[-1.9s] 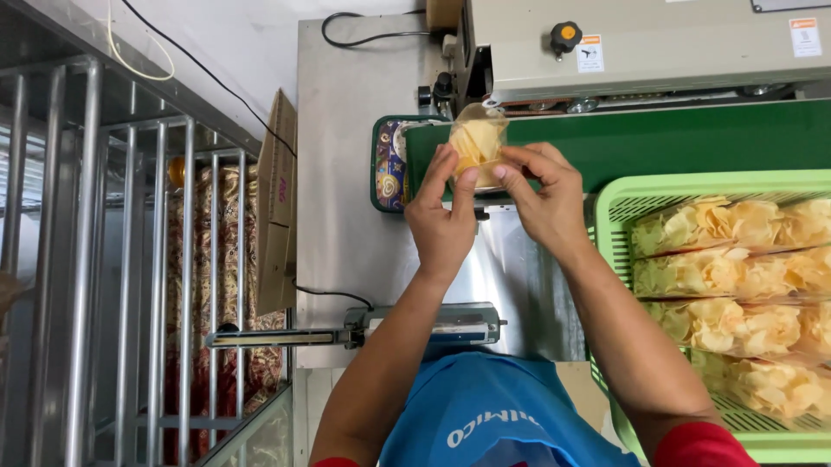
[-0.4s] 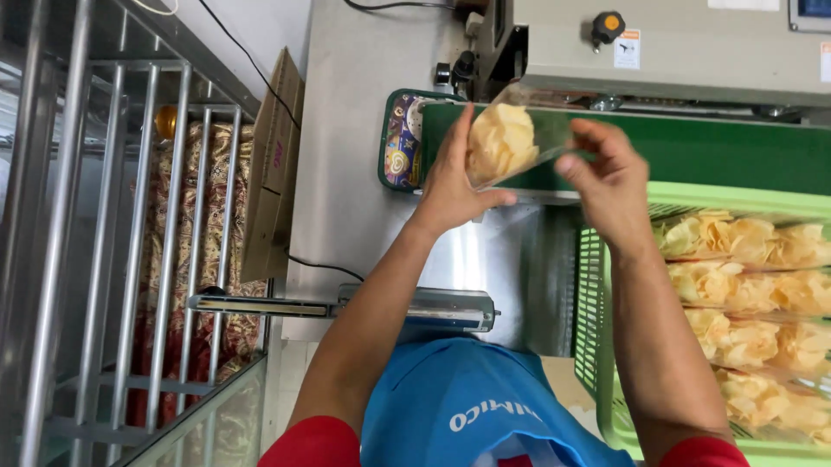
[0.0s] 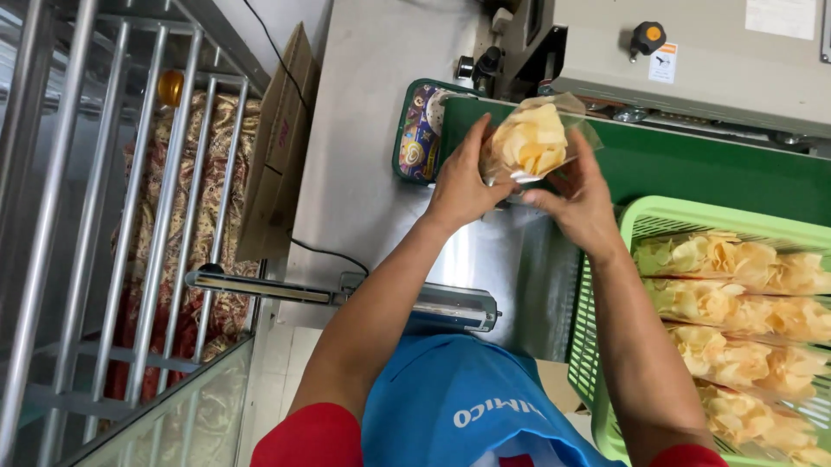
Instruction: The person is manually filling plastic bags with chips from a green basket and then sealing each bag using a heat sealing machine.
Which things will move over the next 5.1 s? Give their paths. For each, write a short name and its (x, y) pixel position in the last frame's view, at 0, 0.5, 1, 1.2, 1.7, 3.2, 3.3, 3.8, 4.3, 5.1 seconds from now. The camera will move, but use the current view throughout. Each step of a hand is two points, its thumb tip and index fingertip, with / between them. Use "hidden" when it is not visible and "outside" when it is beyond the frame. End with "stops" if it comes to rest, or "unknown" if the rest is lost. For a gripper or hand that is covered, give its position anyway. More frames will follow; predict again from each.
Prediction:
clear bag of chips with orange label: (532, 140) (533, 151) (527, 138) (533, 143) (534, 142) (539, 176) (538, 177) (535, 176) (540, 171) (544, 167)
left hand: (518, 189)/(489, 112) (514, 187)/(491, 110) (525, 179)/(492, 112) (531, 180)/(503, 115) (532, 168)/(525, 152) (544, 180)/(538, 177) (542, 181)/(535, 180) (540, 184)/(530, 173) (524, 179)/(524, 111) (544, 141)/(544, 133)
right hand: (521, 199)/(572, 128) (520, 194)/(538, 157) (542, 180)/(576, 134) (541, 176)/(574, 129) (543, 172)/(553, 151) (543, 183)/(544, 173) (542, 185)/(541, 177) (550, 186)/(559, 175) (558, 180)/(566, 170) (555, 166)/(564, 156)

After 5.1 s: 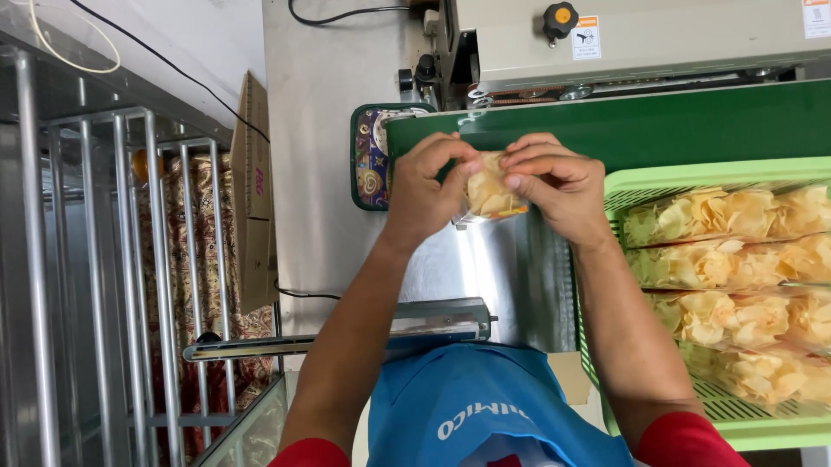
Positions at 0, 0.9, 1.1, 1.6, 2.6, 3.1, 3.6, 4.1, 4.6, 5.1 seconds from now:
clear bag of chips with orange label: (491, 188) (502, 183) (503, 181) (505, 190) (514, 207) (510, 237) (456, 363) (445, 361) (448, 361) (438, 313)
left hand: (483, 163)/(481, 155) (495, 162)/(468, 161) (506, 199)/(483, 183) (503, 175)/(498, 162) (507, 196)/(506, 184) (502, 230)/(500, 229) (447, 340)/(448, 336) (432, 333)/(439, 334) (433, 335)/(441, 334) (420, 283)/(425, 287)
right hand: (502, 183)/(509, 171) (515, 166)/(524, 159) (515, 164)/(523, 155) (520, 175)/(519, 161) (539, 193)/(531, 189) (542, 230)/(529, 229) (480, 343)/(475, 343) (470, 331)/(462, 334) (471, 330)/(465, 331) (462, 284)/(455, 282)

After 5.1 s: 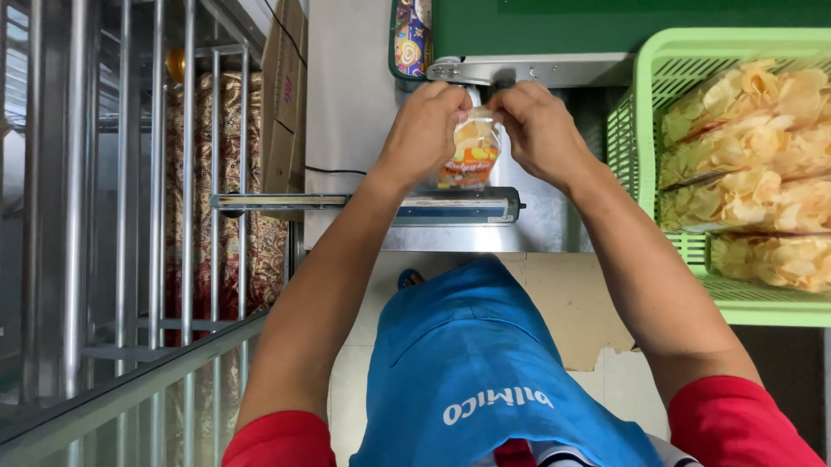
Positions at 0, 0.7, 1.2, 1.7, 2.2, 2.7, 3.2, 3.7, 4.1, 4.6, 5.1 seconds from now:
clear bag of chips with orange label: (471, 149) (430, 132) (414, 145) (412, 150) (413, 148) (416, 146) (403, 152) (401, 139) (420, 121) (422, 167) (414, 143)
blue-grey heat sealer lever arm: (283, 202) (283, 202) (283, 202) (283, 202) (283, 202) (283, 202) (283, 202) (283, 202) (283, 202) (326, 184) (440, 198)
left hand: (457, 113)/(461, 117) (424, 172)/(417, 177) (404, 198)/(405, 198) (400, 210)/(402, 207) (407, 232)/(409, 208) (412, 239)/(416, 204) (412, 244)/(415, 205) (414, 249)/(418, 211) (421, 248)/(421, 205) (417, 245)/(421, 202) (419, 249)/(421, 209)
right hand: (501, 114)/(493, 112) (449, 170)/(445, 175) (433, 200)/(424, 197) (423, 213)/(425, 206) (425, 215)/(424, 207) (437, 197)/(434, 189) (402, 164)/(403, 129) (390, 210)/(384, 194) (340, 174)/(320, 153) (355, 207)/(326, 162) (472, 178)/(494, 176)

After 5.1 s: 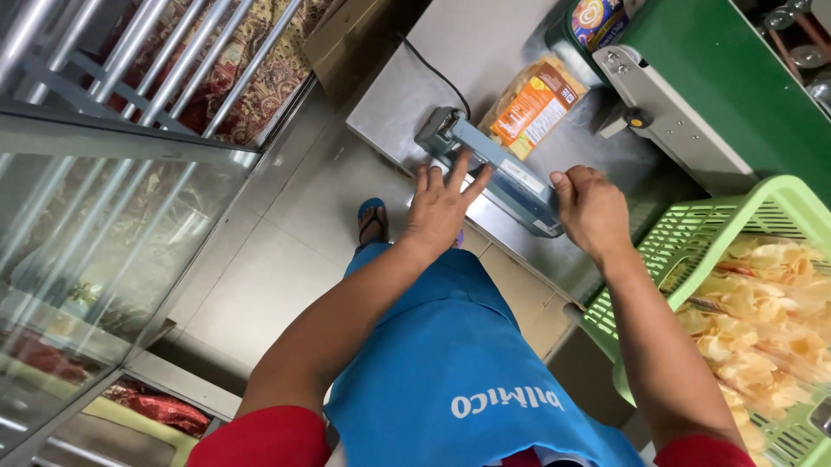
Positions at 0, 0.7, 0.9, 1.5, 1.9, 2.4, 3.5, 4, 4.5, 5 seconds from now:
blue-grey heat sealer lever arm: (509, 173) (509, 170) (508, 172) (510, 174) (510, 173) (512, 172) (364, 54) (389, 53) stops
left hand: (456, 203)/(488, 171) (458, 221)/(486, 171) (460, 224)/(487, 173) (467, 221)/(484, 176) (460, 210)/(486, 174) (458, 205)/(486, 172) (456, 196)/(458, 189) (493, 133)/(503, 104) (550, 127)/(525, 56) (545, 127)/(530, 75)
right hand: (552, 177)/(565, 188) (562, 173)/(561, 185) (567, 172)/(562, 185) (573, 173)/(569, 180) (578, 175)/(572, 183) (582, 173)/(572, 185) (360, 82)/(360, 34) (490, 177)/(500, 166) (504, 182)/(503, 166) (508, 179)/(504, 166)

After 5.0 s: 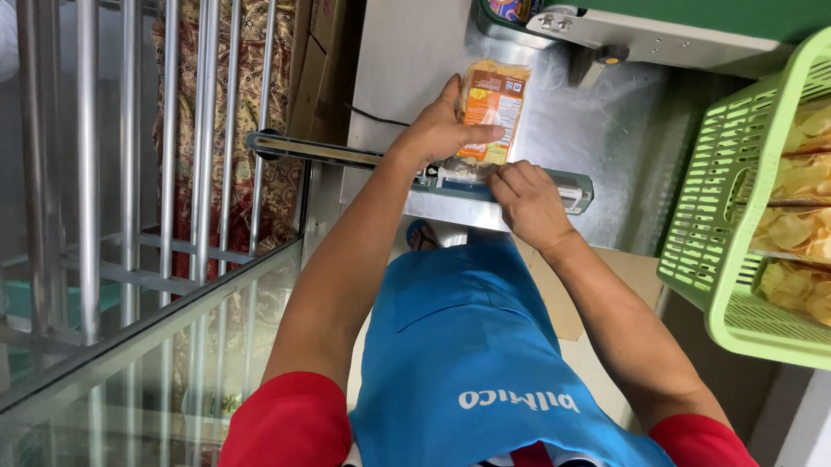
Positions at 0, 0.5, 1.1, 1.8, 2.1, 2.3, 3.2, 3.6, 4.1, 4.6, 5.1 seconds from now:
clear bag of chips with orange label: (491, 113) (487, 113) (490, 66) (497, 104) (504, 116) (513, 113) (461, 28) outside hidden hidden hidden
clear bag of yellow chips: (792, 231) (792, 231) (792, 231) (792, 231) (792, 231) (792, 231) (792, 231) (792, 231) (792, 231) (792, 231) outside
left hand: (501, 134)/(470, 83) (495, 130)/(450, 73) (513, 105)/(423, 3) (449, 78)/(507, 99) (467, 83)/(518, 118) (478, 80)/(527, 118) (479, 34)/(400, 36) outside outside outside/(173, 0) (605, 145)/(613, 98)
right hand: (500, 185)/(488, 176) (497, 179)/(490, 174) (526, 174)/(569, 119) (497, 191)/(554, 101) (524, 157)/(552, 93) (520, 161)/(531, 97) (544, 89)/(552, 78) (529, 138)/(529, 124) (541, 155)/(542, 150) (644, 185)/(649, 172) outside

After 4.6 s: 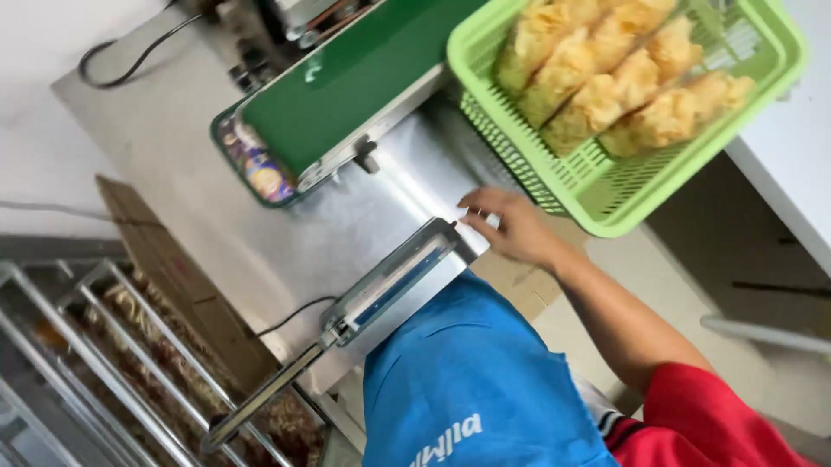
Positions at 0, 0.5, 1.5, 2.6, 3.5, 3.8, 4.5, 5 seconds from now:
clear bag of yellow chips: (582, 112) (618, 104) (362, 33) (389, 68) (370, 33) (364, 29) (374, 34) (391, 54)
left hand: (61, 378)/(66, 380) (409, 225)/(386, 197) (416, 70)/(315, 12) (425, 86)/(333, 5) (391, 61)/(352, 35) (369, 34)/(358, 25) (364, 32)/(349, 23) (409, 62)/(400, 60)
right hand: (460, 215)/(455, 205) (642, 107)/(638, 114) (395, 69)/outside outside (405, 53)/outside (385, 26)/outside (387, 31)/(392, 15) (414, 61)/(412, 47)

